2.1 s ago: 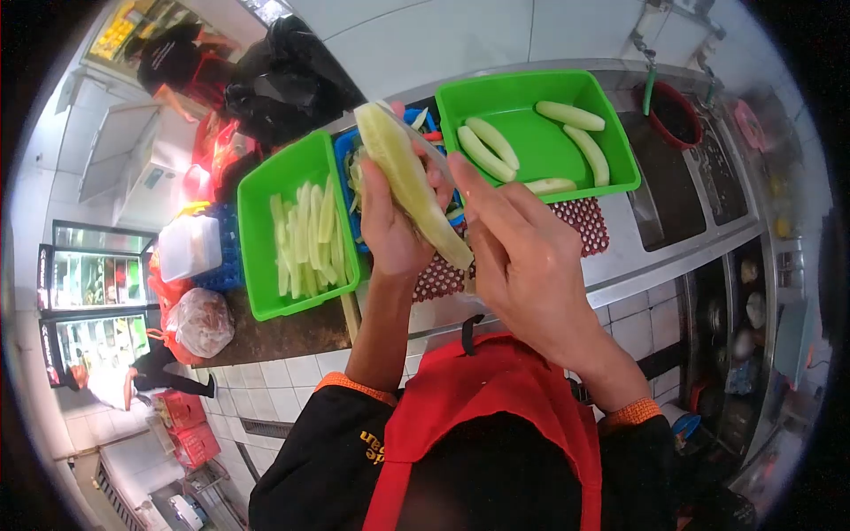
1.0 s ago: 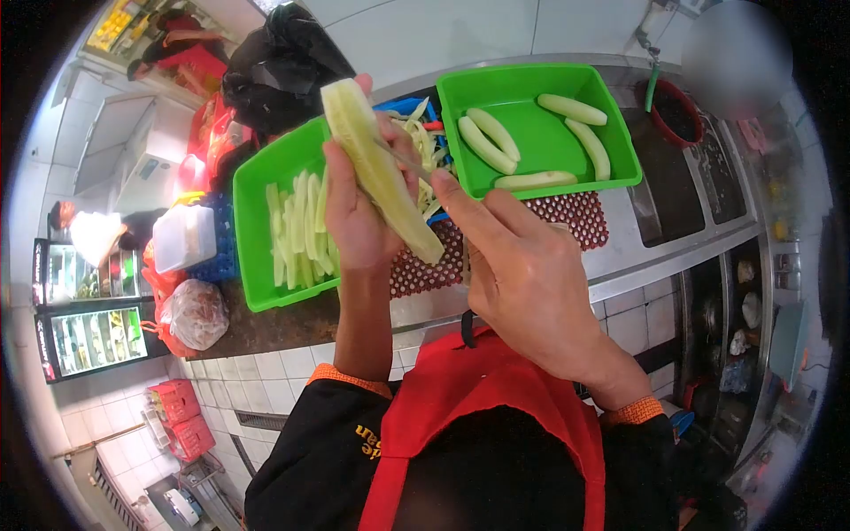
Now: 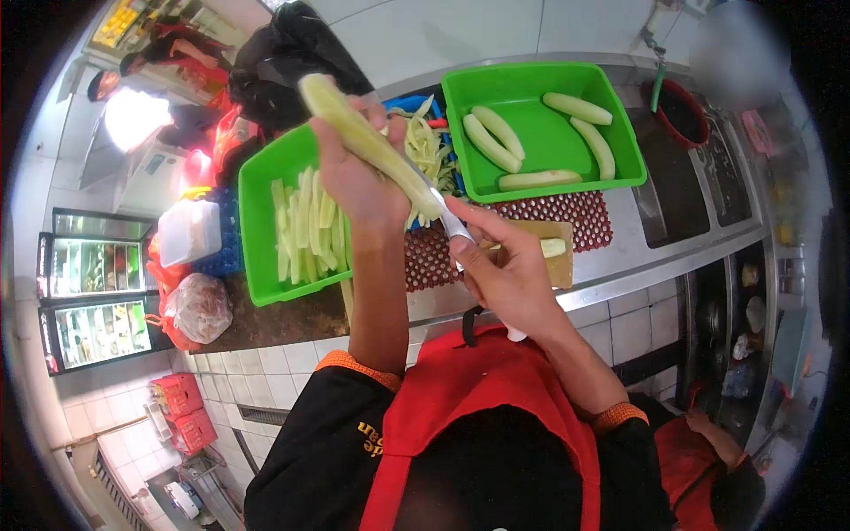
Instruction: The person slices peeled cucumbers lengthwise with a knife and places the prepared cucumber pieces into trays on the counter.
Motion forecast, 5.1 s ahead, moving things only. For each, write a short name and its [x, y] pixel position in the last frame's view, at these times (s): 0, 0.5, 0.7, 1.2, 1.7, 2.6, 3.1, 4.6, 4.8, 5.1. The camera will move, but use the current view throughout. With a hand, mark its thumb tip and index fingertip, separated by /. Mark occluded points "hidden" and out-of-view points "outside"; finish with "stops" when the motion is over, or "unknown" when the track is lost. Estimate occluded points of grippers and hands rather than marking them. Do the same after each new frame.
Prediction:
white-handled kitchen knife: [454, 231] [413, 173] [390, 171] [384, 176] [371, 182] [366, 169] [348, 163] [383, 183] [364, 199] [319, 207]
peeled cucumber spear: [369, 146] [360, 145] [337, 150] [339, 159] [337, 153] [324, 157] [325, 160] [367, 201] [351, 178] [326, 181]
left hand: [310, 118]/[335, 83] [322, 136]/[346, 129] [305, 145]/[315, 127] [311, 157]/[313, 139] [318, 154]/[325, 129] [324, 160]/[314, 126] [305, 164]/[315, 135] [347, 182]/[367, 175] [334, 185]/[351, 167] [343, 196]/[338, 167]
right hand: [454, 247]/[448, 202] [388, 180]/[400, 164] [373, 185]/[388, 174] [377, 192]/[380, 182] [351, 178]/[352, 171] [348, 155]/[347, 141] [310, 162]/[324, 145] [360, 185]/[365, 183] [357, 191]/[358, 172] [319, 216]/[319, 184]

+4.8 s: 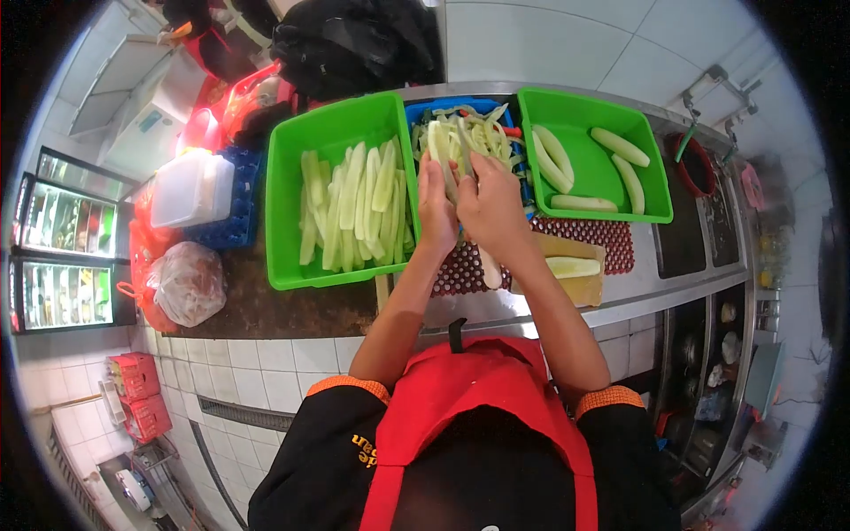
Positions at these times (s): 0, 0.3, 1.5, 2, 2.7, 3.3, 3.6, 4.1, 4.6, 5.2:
white-handled kitchen knife: [471, 186] [449, 180] [459, 162] [447, 171] [474, 223] [558, 237] [592, 253] hidden hidden [582, 280]
peeled cucumber spear: [442, 162] [429, 156] [431, 175] [428, 172] [452, 170] [336, 181] hidden hidden hidden hidden
long peeled cucumber section: [568, 267] [568, 267] [568, 267] [568, 267] [568, 267] [568, 267] [568, 267] [574, 273] [579, 277] [514, 175]
left hand: [426, 164]/[440, 150] [452, 177]/[442, 145] [401, 150]/[432, 142] [396, 147]/[426, 129] [433, 147]/[443, 133] [351, 171]/[345, 162] [458, 184]/[455, 171] unknown
right hand: [470, 176]/[467, 157] [452, 189]/[451, 155] [477, 187]/[467, 140] [465, 208]/[452, 163] [464, 192]/[461, 167] [548, 207]/[546, 189] [592, 219]/[590, 191] unknown

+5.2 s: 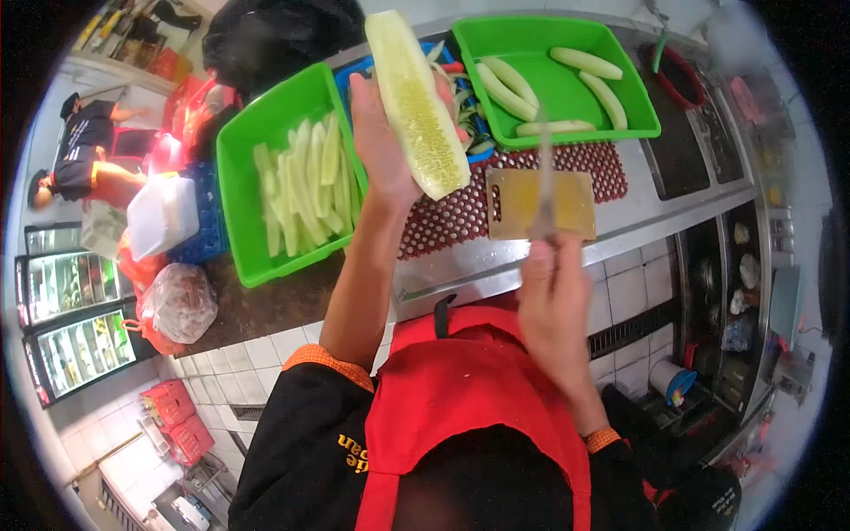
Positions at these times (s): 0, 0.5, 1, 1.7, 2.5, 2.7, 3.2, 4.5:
white-handled kitchen knife: [545, 212] [429, 191] [427, 158] [407, 180] [358, 45] [420, 51] [472, 81] [506, 149]
long peeled cucumber section: [416, 106] [314, 83] [333, 92] [196, 189] [354, 138] [400, 118] [448, 149] [448, 241]
peeled cucumber spear: hidden hidden hidden hidden [440, 117] [442, 100] [500, 128] [551, 212]
left hand: [346, 75]/[434, 76] [272, 66]/[340, 35] [301, 80]/[378, 52] [155, 66]/outside [356, 83]/[367, 59] [441, 74]/[387, 61] [484, 129]/[450, 105] [439, 249]/[458, 173]
right hand: [534, 250]/[538, 247] [431, 234]/[439, 204] [416, 197]/[414, 172] [405, 242]/[368, 208] [427, 117]/[432, 90] [462, 101]/[455, 75] [468, 77]/[467, 91] [530, 148]/[538, 143]

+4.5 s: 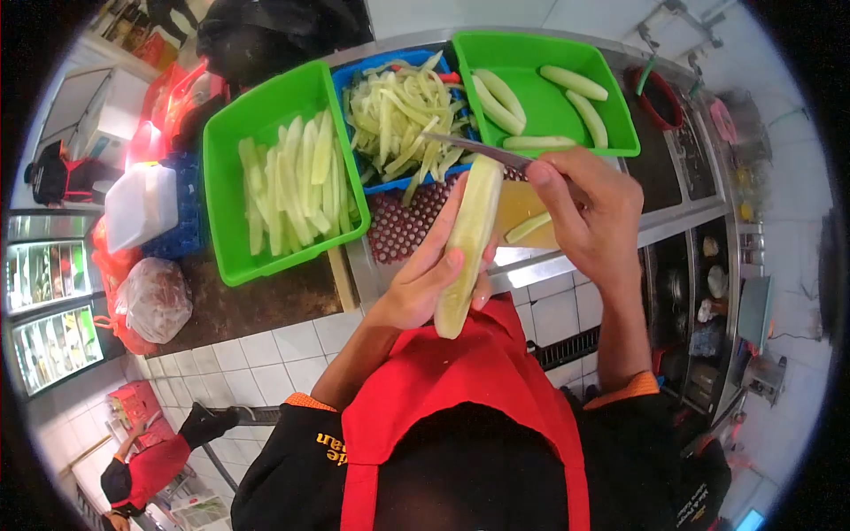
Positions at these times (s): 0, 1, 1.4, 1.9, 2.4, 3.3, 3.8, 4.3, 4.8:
white-handled kitchen knife: [521, 163] [445, 290] [430, 338] [422, 340] [400, 88] [363, 106] [357, 116] [395, 137] [428, 104]
long peeled cucumber section: [469, 244] [435, 295] [431, 296] [416, 281] [369, 96] [343, 82] [333, 91] [320, 84] [367, 88]
left hand: [455, 252]/[467, 181] [384, 263]/[425, 240] [384, 266]/[432, 242] [393, 241]/[430, 228] [346, 74]/[375, 72] [320, 77]/[333, 61] [298, 82]/[297, 60] [290, 68]/[290, 50] [340, 60]/[369, 41]
right hand: [544, 165]/[548, 161] [450, 294]/[469, 294] [444, 341]/[463, 336] [439, 337]/[447, 331] [408, 99]/[415, 124] [381, 143]/[379, 108] [384, 173]/[377, 122] [417, 199]/[406, 146] [444, 113]/[444, 115]

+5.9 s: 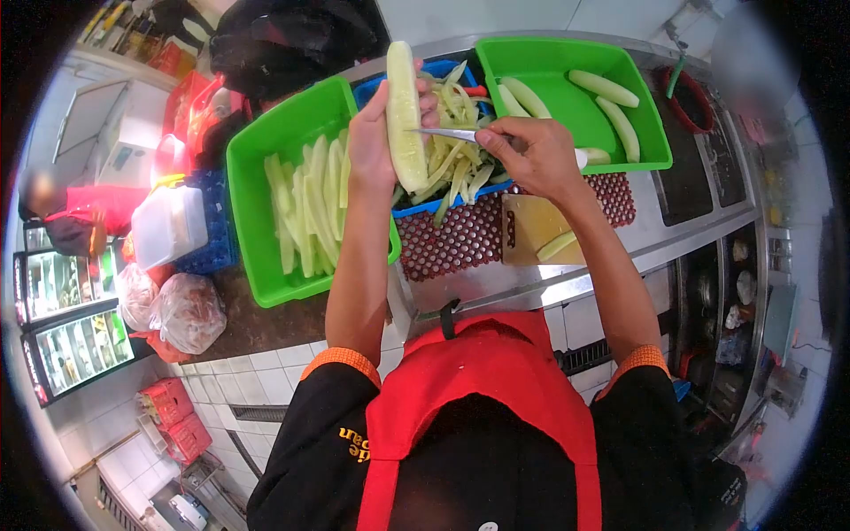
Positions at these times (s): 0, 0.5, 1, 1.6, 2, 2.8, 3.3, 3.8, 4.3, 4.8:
white-handled kitchen knife: [475, 137] [482, 101] [434, 72] [467, 132] [471, 135] [472, 136] [430, 113] [442, 103] [448, 106] [463, 117]
long peeled cucumber section: [405, 117] [390, 98] [411, 103] [398, 101] [392, 103] [399, 121] [406, 125] [412, 131] [403, 122] [403, 133]
left hand: [384, 78]/[419, 64] [363, 72]/[379, 57] [388, 76]/[412, 71] [381, 69]/[406, 61] [370, 73]/[401, 54] [369, 105]/[384, 96] [378, 106]/[399, 90] [380, 110]/[398, 95] [369, 105]/[385, 85] [367, 112]/[392, 92]
right hand: [482, 137]/[491, 134] [484, 114]/[488, 118] [412, 102]/[444, 74] [491, 145]/[469, 126] [502, 151]/[472, 126] [477, 148]/[476, 135] [417, 138]/[430, 136] [430, 115]/[445, 118] [431, 118]/[447, 122] [459, 129]/[460, 110]

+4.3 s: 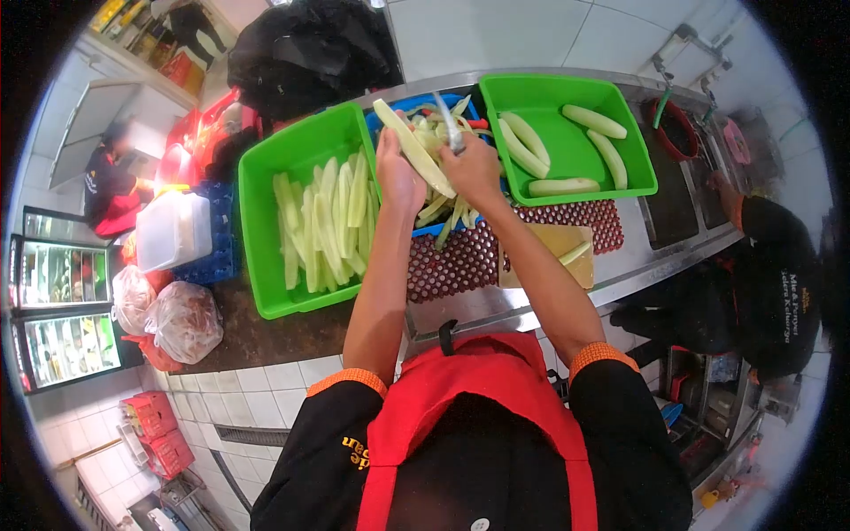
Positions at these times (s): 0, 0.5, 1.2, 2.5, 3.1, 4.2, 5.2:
white-handled kitchen knife: [454, 135] [468, 146] [420, 174] [523, 152] [610, 315] [566, 179] [567, 187]
long peeled cucumber section: [413, 149] [412, 159] [382, 152] [326, 168] hidden hidden hidden
peeled cucumber spear: [566, 260] [566, 260] [566, 260] [566, 260] [579, 257] [557, 269] [529, 290]
left hand: [384, 130]/[398, 113] [381, 136]/[404, 120] [352, 146]/[353, 123] [320, 146]/[327, 141] [555, 272]/[557, 254] [482, 232]/[509, 195] [486, 264]/[502, 217]
right hand: [439, 146]/[452, 150] [464, 157]/[466, 140] [432, 205]/[428, 175] [504, 150]/[512, 145] [613, 303]/[608, 296] [583, 194]/[580, 176] [576, 189]/[571, 177]

